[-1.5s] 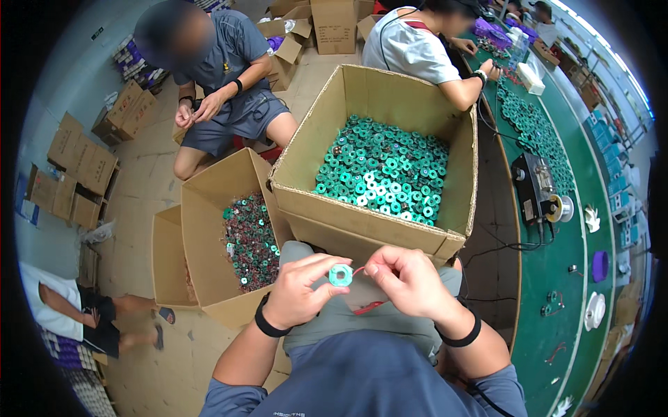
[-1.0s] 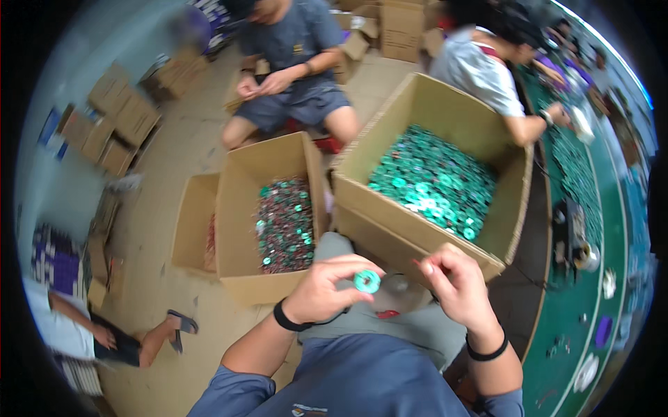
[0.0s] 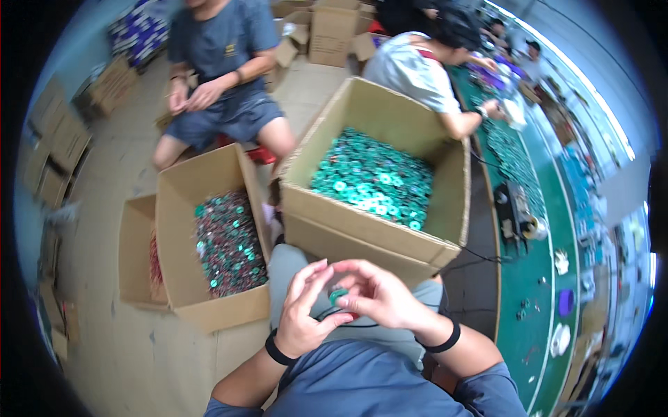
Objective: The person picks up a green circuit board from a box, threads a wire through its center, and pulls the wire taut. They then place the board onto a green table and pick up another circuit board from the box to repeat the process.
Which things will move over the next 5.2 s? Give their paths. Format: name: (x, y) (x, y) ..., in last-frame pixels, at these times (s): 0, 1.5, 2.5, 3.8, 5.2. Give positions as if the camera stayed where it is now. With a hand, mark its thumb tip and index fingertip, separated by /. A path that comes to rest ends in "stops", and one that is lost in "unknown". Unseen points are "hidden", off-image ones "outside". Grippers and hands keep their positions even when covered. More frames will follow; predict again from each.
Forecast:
green round circuit board with wires: (521, 315) (521, 315) (509, 327) (415, 304) (405, 295)
left hand: (351, 315)/(334, 271) (351, 211)/(342, 184) (428, 316)/(437, 301) (407, 315)/(416, 295) (405, 306)/(405, 287)
right hand: (342, 302)/(336, 271) (476, 268)/(480, 249) (521, 324)/(509, 325) (437, 310)/(432, 310) (428, 294)/(422, 306)

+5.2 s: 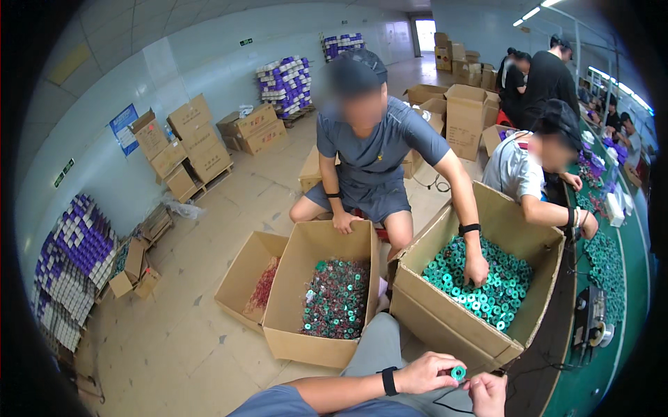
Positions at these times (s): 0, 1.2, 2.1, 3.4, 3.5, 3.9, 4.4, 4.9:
green round circuit board with wires: (458, 373) (457, 364) (468, 366) (470, 369) (473, 373) (492, 402) outside (461, 413)
left hand: (455, 384)/(463, 369) (445, 372)/(456, 359) (439, 377)/(448, 361) (440, 384)/(452, 371) (437, 379)/(453, 370) (459, 384)/(467, 377) (461, 409)/(470, 402) (448, 412)/(465, 402)
right hand: (476, 376)/(467, 387) (459, 383)/(451, 392) (464, 385)/(457, 387) (452, 400)/(445, 404) (465, 391)/(466, 397) (462, 409)/(458, 412) outside outside

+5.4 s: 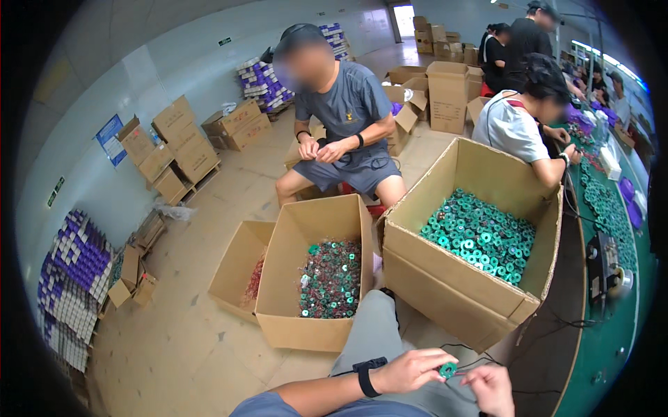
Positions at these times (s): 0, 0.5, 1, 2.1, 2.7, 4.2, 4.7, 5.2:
green round circuit board with wires: (448, 370) (452, 375) (440, 369) (431, 380) (427, 377) (431, 378) (428, 378) (426, 375)
left hand: (439, 373)/(455, 359) (442, 380)/(457, 363) (431, 373)/(449, 361) (431, 385)/(439, 369) (427, 386)/(437, 369) (424, 385)/(439, 367) (420, 383)/(439, 365) (418, 379)/(436, 363)
right hand: (469, 376)/(465, 381) (474, 374)/(467, 382) (454, 387)/(447, 390) (447, 395)/(442, 398) (447, 391)/(442, 395) (442, 395)/(445, 399) (449, 389)/(446, 393) (441, 389)/(447, 384)

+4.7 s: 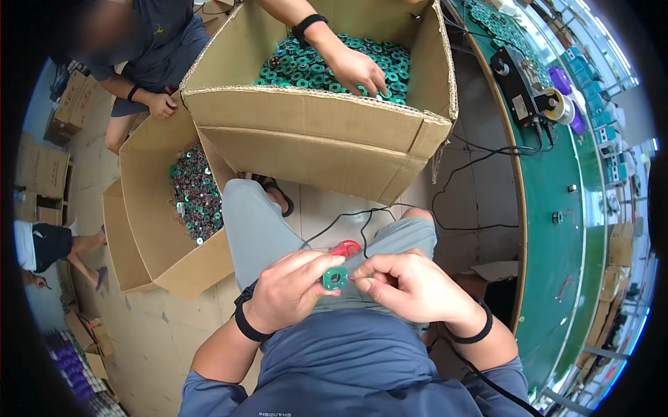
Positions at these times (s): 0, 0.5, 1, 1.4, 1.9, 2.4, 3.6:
right hand: (373, 283)/(372, 289) (362, 288)/(366, 277) (368, 282)/(368, 286) (368, 272)/(363, 279) (368, 286)/(368, 293) (358, 301)/(362, 301) (369, 286)/(369, 287)

